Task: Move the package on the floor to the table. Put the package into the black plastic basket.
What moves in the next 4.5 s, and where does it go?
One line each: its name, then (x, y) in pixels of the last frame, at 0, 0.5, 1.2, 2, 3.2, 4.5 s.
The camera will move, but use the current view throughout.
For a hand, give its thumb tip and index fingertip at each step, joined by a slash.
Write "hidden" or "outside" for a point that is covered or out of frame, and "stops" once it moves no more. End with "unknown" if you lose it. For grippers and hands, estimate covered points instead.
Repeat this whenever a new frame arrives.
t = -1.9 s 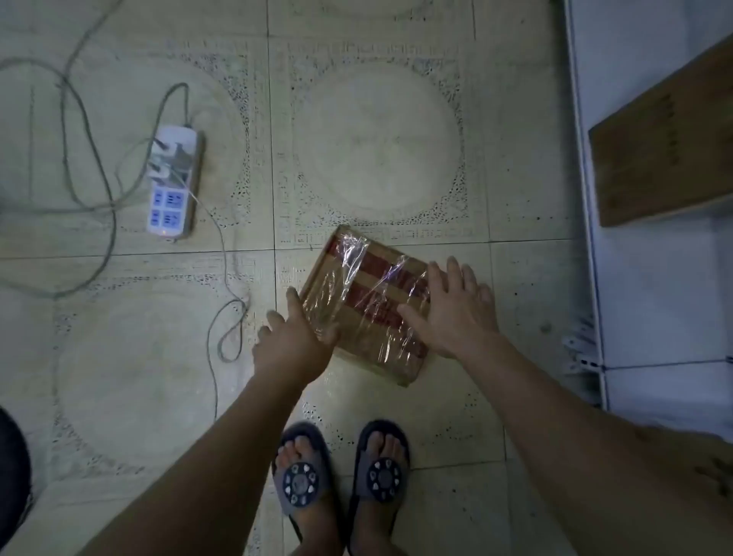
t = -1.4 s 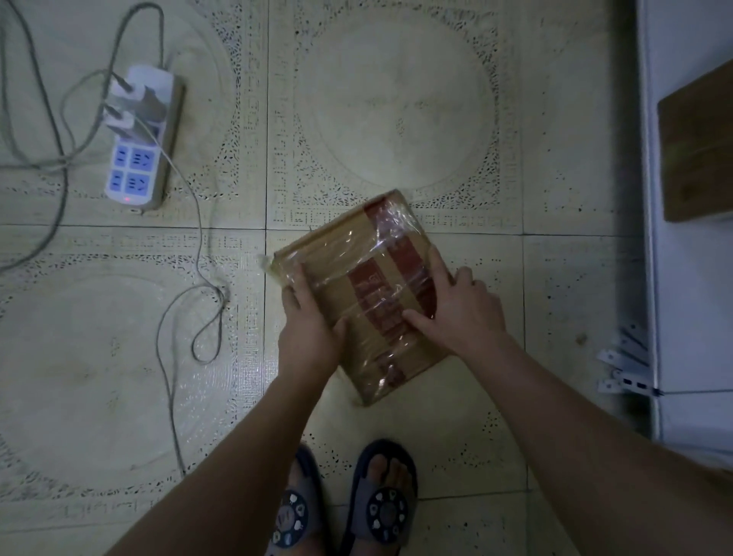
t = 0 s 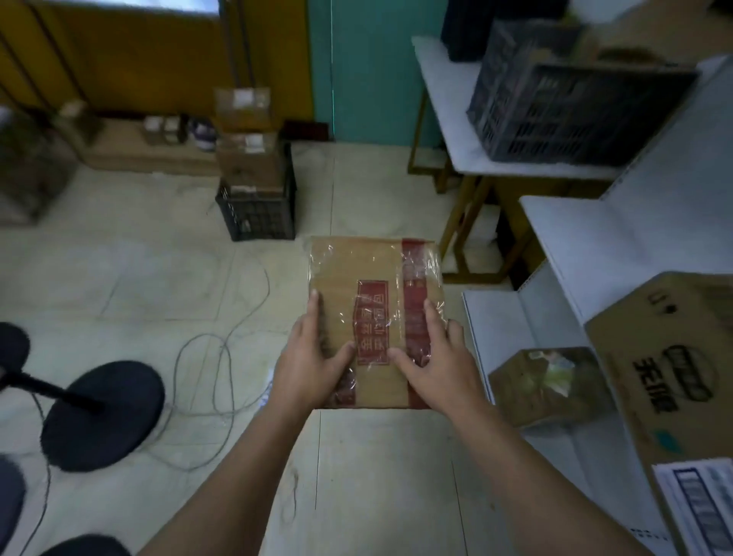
taped cardboard package with red print: (374, 322) (388, 198) (400, 56) (398, 5) (462, 32) (478, 56)
left hand: (354, 345)/(310, 290) (370, 208)/(319, 148) (386, 58)/(346, 20) (387, 6)/outside (451, 31)/(460, 20) (468, 50)/(484, 49)
right hand: (390, 351)/(433, 299) (413, 214)/(458, 169) (414, 63)/(446, 37) (408, 12)/(437, 3) (465, 35)/(490, 32) (472, 57)/(492, 67)

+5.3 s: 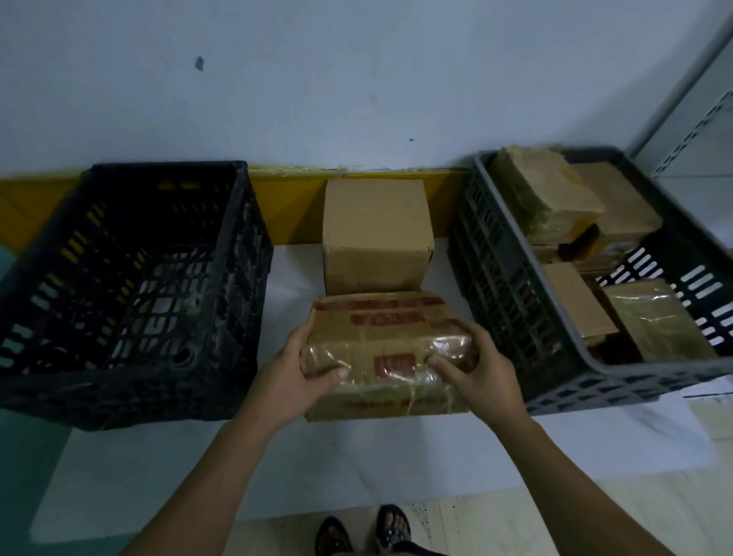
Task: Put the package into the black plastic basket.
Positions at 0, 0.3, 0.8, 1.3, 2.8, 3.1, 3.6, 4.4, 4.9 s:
taped cardboard package with red print: (385, 354) (378, 340) (388, 332) (387, 338) (375, 377) (371, 368) (369, 370) (284, 199) (56, 165)
left hand: (347, 373)/(319, 330) (329, 325)/(298, 314) (334, 339)/(326, 340) (330, 332)/(321, 331) (326, 407)/(309, 354) (309, 373)/(304, 376) (330, 385)/(322, 377) (192, 225)/(165, 201) (11, 245)/outside
right hand: (431, 364)/(460, 326) (434, 338)/(465, 306) (435, 357)/(464, 326) (436, 342)/(455, 333) (410, 350)/(444, 345) (406, 375)/(432, 363) (398, 378)/(416, 351) (327, 278)/(369, 179) (91, 267)/(128, 147)

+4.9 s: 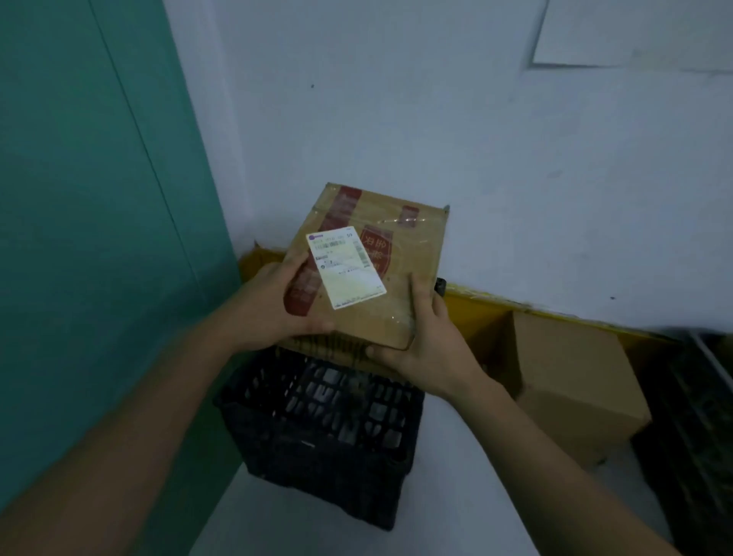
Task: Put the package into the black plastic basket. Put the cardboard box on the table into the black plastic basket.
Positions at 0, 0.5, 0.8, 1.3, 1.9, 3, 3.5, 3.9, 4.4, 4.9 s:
taped cardboard package with red print: (364, 273) (352, 333) (354, 343) (355, 346) (335, 344) stops
large plain cardboard box with white label: (569, 384) (569, 384) (569, 384) (569, 384) (569, 384) (560, 390) (558, 412) (549, 411) (551, 415) (558, 404)
left hand: (342, 329)/(325, 243) (325, 371)/(314, 315) (330, 374)/(319, 327) (328, 383)/(319, 340) (408, 336)/(395, 303) (530, 398)/(506, 373) (511, 429)/(488, 423) (520, 402)/(500, 375) (513, 430)/(488, 394) (541, 403)/(503, 376)
right hand: (366, 353)/(415, 272) (358, 383)/(391, 328) (369, 393)/(387, 351) (363, 397)/(380, 358) (464, 359)/(489, 338) (591, 429)/(604, 414) (625, 428)/(611, 415) (581, 458)/(591, 442) (601, 457)/(635, 444) (571, 447)/(561, 437)

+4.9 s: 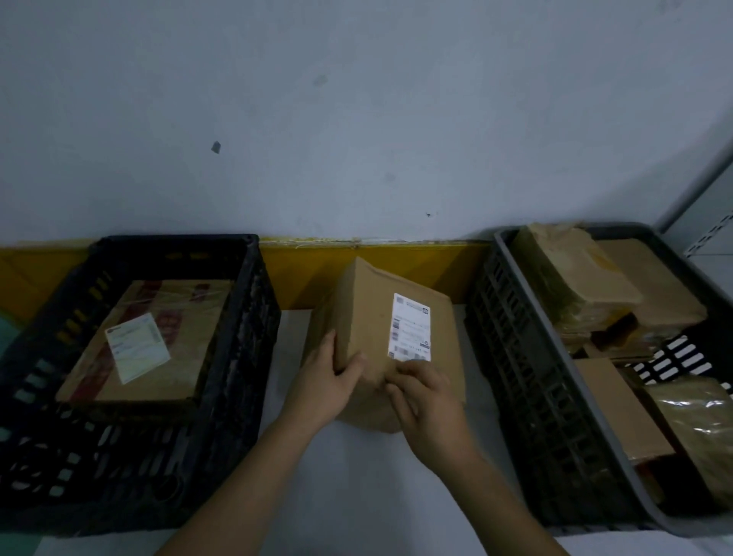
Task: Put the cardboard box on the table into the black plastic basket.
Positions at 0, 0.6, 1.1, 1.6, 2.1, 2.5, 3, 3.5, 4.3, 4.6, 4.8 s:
large plain cardboard box with white label: (387, 344) (380, 362) (379, 361) (378, 373) (374, 372) (380, 385) (371, 334) (291, 224) (193, 279) (197, 278) (191, 279)
left hand: (362, 354)/(335, 330) (319, 363)/(313, 357) (342, 373)/(315, 331) (349, 378)/(295, 336) (347, 377)/(303, 339) (356, 396)/(327, 355) (351, 371)/(298, 318) (196, 277)/(121, 220) (69, 307)/(28, 240) (75, 298)/(40, 236) (73, 299)/(41, 234)
right hand: (393, 389)/(389, 379) (411, 392)/(451, 358) (409, 351)/(434, 322) (409, 379)/(426, 400) (397, 375)/(426, 331) (409, 398)/(437, 356) (417, 381)/(436, 336) (294, 303)/(336, 225) (136, 315)/(161, 248) (140, 310)/(168, 246) (107, 300)/(157, 233)

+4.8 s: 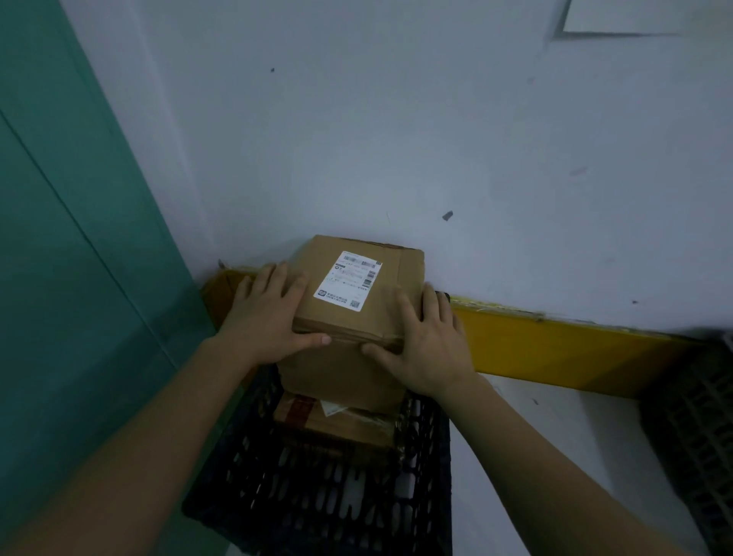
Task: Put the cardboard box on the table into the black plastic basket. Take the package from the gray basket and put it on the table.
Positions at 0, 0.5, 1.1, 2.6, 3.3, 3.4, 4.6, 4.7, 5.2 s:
large plain cardboard box with white label: (353, 318) (334, 308) stops
small worn taped box with yellow patch: outside outside outside outside outside outside (510, 407) (496, 405) (471, 401)
small brown box with yellow patch: outside outside outside outside outside outside (593, 399) (577, 398) (535, 401)
left hand: (333, 336)/(305, 273) (488, 349)/(461, 284) outside outside outside outside (482, 400)/(477, 391) (470, 402)/(465, 392) (493, 432)/(455, 393)
right hand: (364, 343)/(400, 287) (521, 387)/(552, 334) outside outside outside outside (578, 445)/(605, 414) (561, 444)/(589, 415) (514, 439)/(542, 418)

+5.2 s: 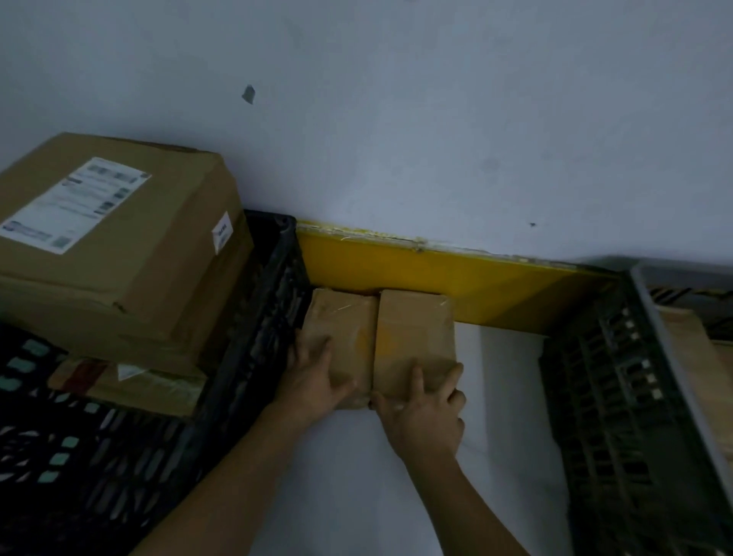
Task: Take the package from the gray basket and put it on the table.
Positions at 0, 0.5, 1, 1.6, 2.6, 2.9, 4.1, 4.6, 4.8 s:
small flat plain cardboard box: outside outside outside outside outside outside (385, 451) (335, 467) (322, 458)
small package wrapped in glossy tape: outside outside outside outside outside outside (622, 406) (506, 365) (493, 357)
left hand: (358, 381)/(328, 336) (358, 367)/(346, 328) (534, 360)/(514, 299) outside/(699, 390) outside outside (337, 412)/(312, 381) (303, 442)/(293, 421) (295, 438)/(284, 420)
right hand: (370, 392)/(418, 363) (386, 391)/(430, 351) (605, 414)/(659, 363) outside/(702, 455) outside outside (553, 371)/(609, 296) (471, 349)/(511, 321) (458, 349)/(497, 326)

